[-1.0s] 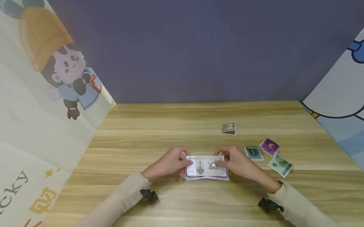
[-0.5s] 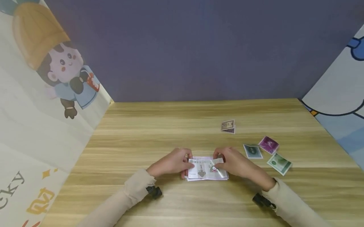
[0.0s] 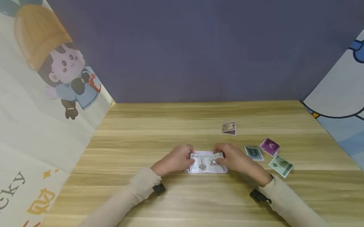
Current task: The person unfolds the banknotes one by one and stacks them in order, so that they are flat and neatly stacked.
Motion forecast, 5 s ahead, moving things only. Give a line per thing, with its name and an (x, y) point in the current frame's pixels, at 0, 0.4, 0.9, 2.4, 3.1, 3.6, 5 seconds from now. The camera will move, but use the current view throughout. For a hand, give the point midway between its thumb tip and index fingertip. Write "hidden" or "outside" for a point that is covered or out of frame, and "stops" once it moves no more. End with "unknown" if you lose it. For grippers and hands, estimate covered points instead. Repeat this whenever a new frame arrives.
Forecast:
white and lilac banknote: (206, 163) (208, 163) (208, 164) (219, 167) stops
light green banknote: (281, 166) (281, 166) (281, 166) (282, 164) (257, 159) (232, 161) (205, 163)
left hand: (195, 162) (197, 160) (199, 155) (206, 162) (223, 163) (224, 168) (203, 162)
right hand: (217, 159) (218, 160) (221, 156) (292, 158) (268, 153) (242, 153) (219, 143)

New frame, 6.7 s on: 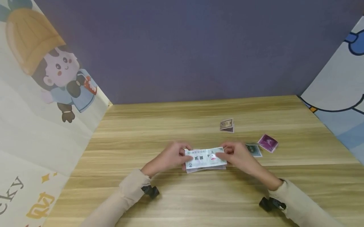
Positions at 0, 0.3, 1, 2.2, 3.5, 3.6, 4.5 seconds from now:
light green banknote: (205, 158) (203, 161) (203, 161) (201, 164) stops
left hand: (194, 159) (194, 161) (194, 162) (194, 159) (200, 164) (200, 163) (196, 153)
right hand: (219, 153) (217, 158) (219, 156) (207, 170) (209, 167) (210, 165) (237, 154)

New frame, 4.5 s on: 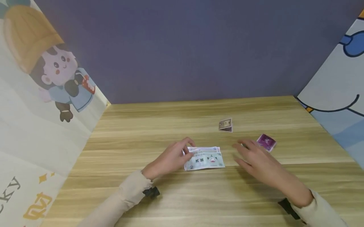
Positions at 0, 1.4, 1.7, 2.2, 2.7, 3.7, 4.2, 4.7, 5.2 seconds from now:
purple banknote: (266, 143) (267, 138) (265, 127) (246, 132) (226, 141) (208, 155) (207, 157) (207, 157) (208, 163)
left hand: (196, 152) (216, 143) (227, 141) (239, 145) (232, 146) (200, 158) (196, 158) (194, 162) (195, 167)
right hand: (236, 153) (281, 135) (282, 127) (263, 130) (235, 148) (218, 151) (219, 158) (220, 159) (215, 164)

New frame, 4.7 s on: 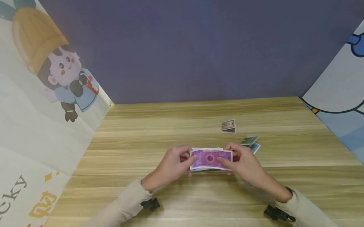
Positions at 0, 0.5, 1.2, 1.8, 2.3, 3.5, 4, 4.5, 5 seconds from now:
left hand: (197, 163) (198, 168) (194, 162) (195, 163) (194, 166) (196, 157) (196, 155) (202, 144) (209, 140)
right hand: (223, 161) (218, 166) (217, 158) (219, 156) (219, 158) (225, 152) (239, 139) (258, 131) (252, 134)

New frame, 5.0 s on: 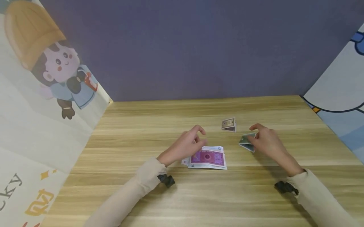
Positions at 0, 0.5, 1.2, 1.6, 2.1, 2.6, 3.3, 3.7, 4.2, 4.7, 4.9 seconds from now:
dark green banknote: (247, 142) (234, 142) (215, 148) (210, 154) (208, 156) (206, 151) (206, 155) (206, 157) stops
left hand: (209, 139) (208, 136) (207, 145) (205, 153) (203, 154) (200, 150) (196, 156) (197, 156) (199, 157) (197, 160) (197, 160)
right hand: (252, 133) (237, 136) (223, 140) (217, 149) (212, 154) (215, 150) (220, 154) stops

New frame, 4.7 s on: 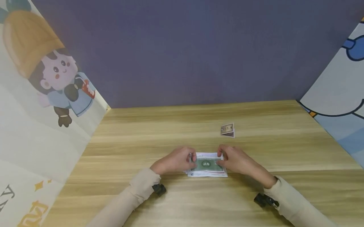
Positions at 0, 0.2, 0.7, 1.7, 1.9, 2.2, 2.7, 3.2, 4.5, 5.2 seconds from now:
brown banknote: (227, 130) (227, 130) (227, 130) (228, 130) (227, 130) (226, 130) (220, 128) (207, 126) (208, 161) (204, 160)
left hand: (197, 166) (197, 166) (199, 159) (200, 132) (199, 128) (198, 124) (201, 128) (202, 118) (202, 162) (195, 160)
right hand: (219, 161) (220, 161) (219, 161) (236, 128) (235, 123) (232, 124) (226, 122) (215, 121) (214, 162) (216, 161)

